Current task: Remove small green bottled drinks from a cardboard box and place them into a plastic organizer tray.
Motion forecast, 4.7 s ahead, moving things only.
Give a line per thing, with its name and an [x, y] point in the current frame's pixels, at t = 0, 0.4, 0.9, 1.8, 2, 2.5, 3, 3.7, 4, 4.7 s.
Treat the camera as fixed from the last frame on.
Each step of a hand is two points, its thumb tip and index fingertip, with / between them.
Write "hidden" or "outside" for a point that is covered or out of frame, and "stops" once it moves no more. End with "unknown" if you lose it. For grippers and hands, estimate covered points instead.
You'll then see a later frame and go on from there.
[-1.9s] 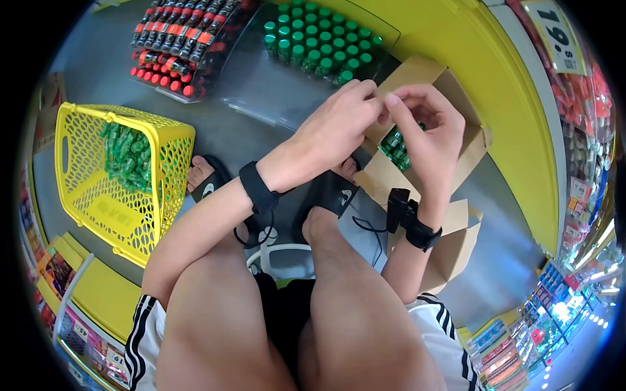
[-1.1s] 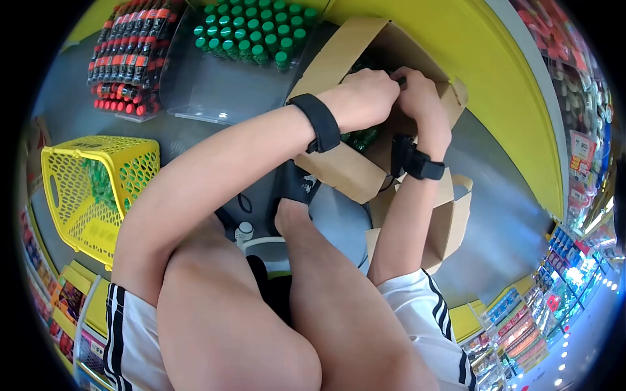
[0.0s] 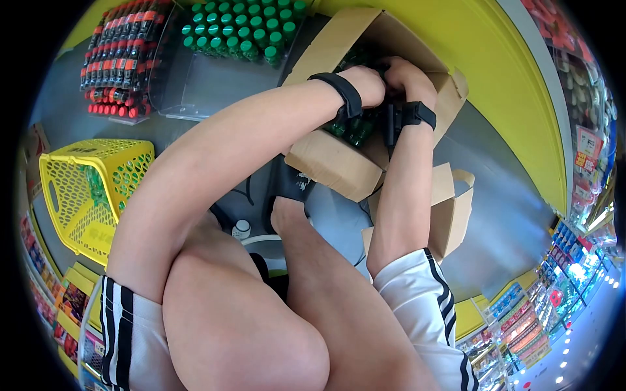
small green bottle: hidden hidden hidden [392, 72] [392, 75] [390, 88] [353, 71] [245, 68] [243, 78] [245, 77]
left hand: [356, 93]/[366, 93] [355, 85]/[379, 87] [363, 83]/[381, 84] [360, 90]/[371, 80] [360, 93]/[367, 87] [357, 93]/[358, 85] [331, 95]/[317, 81] [250, 83]/[241, 67] [242, 85]/[236, 71] [243, 81]/[239, 79]
right hand: [391, 77]/[378, 62] [392, 85]/[378, 58] [387, 89]/[382, 62] [374, 78]/[372, 75] [378, 80]/[374, 74] [371, 97]/[373, 81] [348, 67]/[363, 58] [237, 69]/[244, 60] [238, 82]/[246, 70] [241, 81]/[244, 66]

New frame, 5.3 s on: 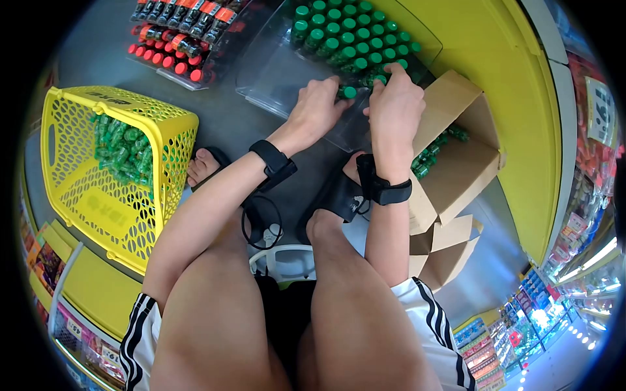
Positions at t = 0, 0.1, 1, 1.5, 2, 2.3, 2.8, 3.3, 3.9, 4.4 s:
small green bottle: [345, 93] [347, 93] [352, 94] [352, 95] [356, 93] [356, 92] [362, 84] [370, 78] stops
left hand: [351, 99]/[339, 88] [352, 99]/[340, 88] [354, 101]/[347, 86] [355, 102]/[347, 87] [356, 97]/[347, 83] [357, 94]/[348, 82] [357, 98]/[345, 91] [361, 97]/[358, 85] [353, 99]/[360, 86] [347, 104]/[352, 99]
right hand: [378, 83]/[388, 78] [378, 82]/[387, 76] [382, 83]/[392, 84] [384, 83]/[392, 86] [375, 80]/[389, 81] [359, 94]/[368, 88] [365, 78]/[375, 81] [372, 75]/[382, 68] [376, 76]/[381, 71] [373, 69]/[380, 65]

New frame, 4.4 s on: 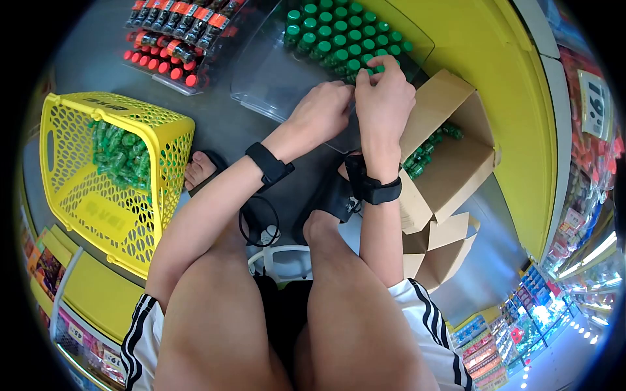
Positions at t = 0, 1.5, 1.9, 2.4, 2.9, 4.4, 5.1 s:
small green bottle: hidden hidden hidden hidden hidden [451, 154] [443, 132]
left hand: [340, 106]/[345, 101] [446, 157]/[452, 154] [443, 148]/[446, 149] [413, 150]/[413, 146] [415, 144]/[421, 143] [448, 154]/[454, 144] [404, 122]/[421, 105]
right hand: [365, 72]/[371, 67] [456, 164]/[465, 157] [444, 151]/[446, 140] [447, 146]/[434, 122] [439, 147]/[428, 127] [440, 156]/[438, 142] [446, 146]/[454, 125]

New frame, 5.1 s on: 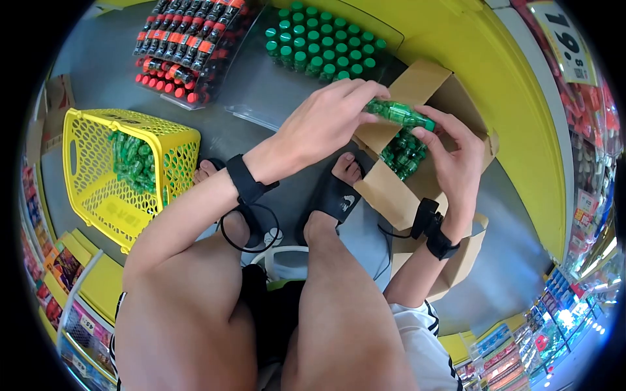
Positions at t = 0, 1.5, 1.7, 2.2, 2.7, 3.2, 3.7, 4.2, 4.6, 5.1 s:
small green bottle: [399, 113] [257, 66] [257, 64] [258, 60] [259, 60] [260, 61] [264, 58] stops
left hand: [368, 112]/[380, 93] [276, 81]/[268, 66] [277, 81]/[270, 64] [276, 82]/[272, 62] [276, 82]/[270, 61] [277, 82]/[274, 64] [273, 93]/[275, 86] [307, 105]/[309, 101] [391, 116]/[396, 110] [446, 137]/[444, 134]
right hand: [415, 130]/[420, 108] [257, 65]/[260, 54] [256, 63]/[260, 52] [256, 60]/[261, 47] [261, 60]/[263, 46] [260, 61]/[262, 48] [259, 63]/[267, 57] [292, 84]/[304, 82] [411, 120]/[422, 126] [444, 150]/[451, 144]

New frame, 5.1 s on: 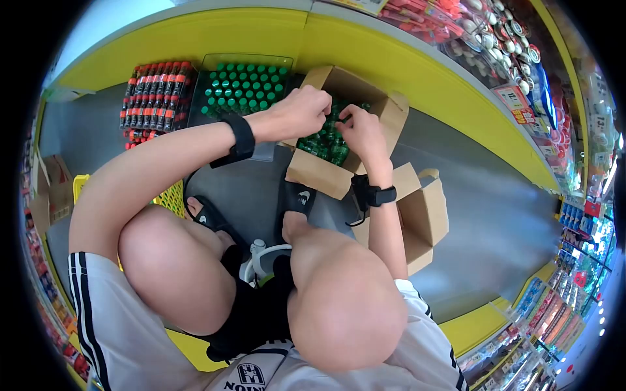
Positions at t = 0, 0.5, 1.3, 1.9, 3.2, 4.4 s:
small green bottle: hidden hidden hidden hidden [343, 112] [237, 121]
left hand: [320, 110]/[323, 110] [338, 111]/[338, 108] [327, 111]/[329, 108] [323, 114]/[326, 110] [320, 118]/[322, 114] [229, 127]/[224, 116]
right hand: [338, 122]/[344, 115] [349, 113]/[343, 103] [342, 112]/[333, 101] [340, 107]/[333, 104] [342, 106]/[336, 109] [228, 121]/[232, 112]

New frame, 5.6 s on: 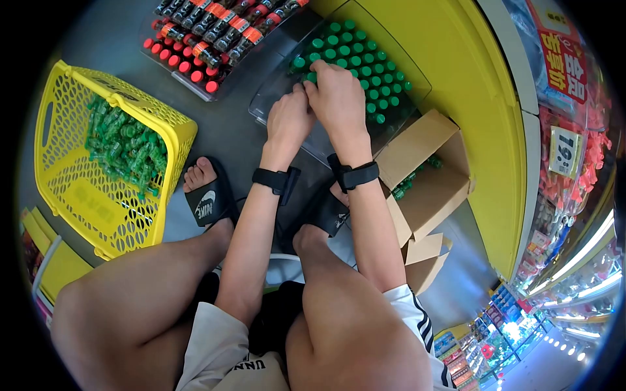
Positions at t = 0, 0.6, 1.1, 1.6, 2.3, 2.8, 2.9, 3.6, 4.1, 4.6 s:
left hand: [310, 102]/[300, 95] [314, 101]/[309, 92] [313, 102]/[307, 88] [309, 107]/[307, 106] [410, 166]/[405, 160] [428, 193]/[428, 191] [427, 190]/[429, 189] [414, 166]/[406, 158] [409, 162]/[404, 156] [415, 158]/[414, 148]
right hand: [312, 80]/[316, 69] [309, 77]/[315, 67] [312, 76]/[317, 66] [319, 67]/[328, 56] [437, 173]/[442, 171] [441, 173]/[442, 169] [437, 171]/[439, 165] [417, 150]/[416, 134] [408, 139]/[410, 131] [412, 137]/[410, 127]

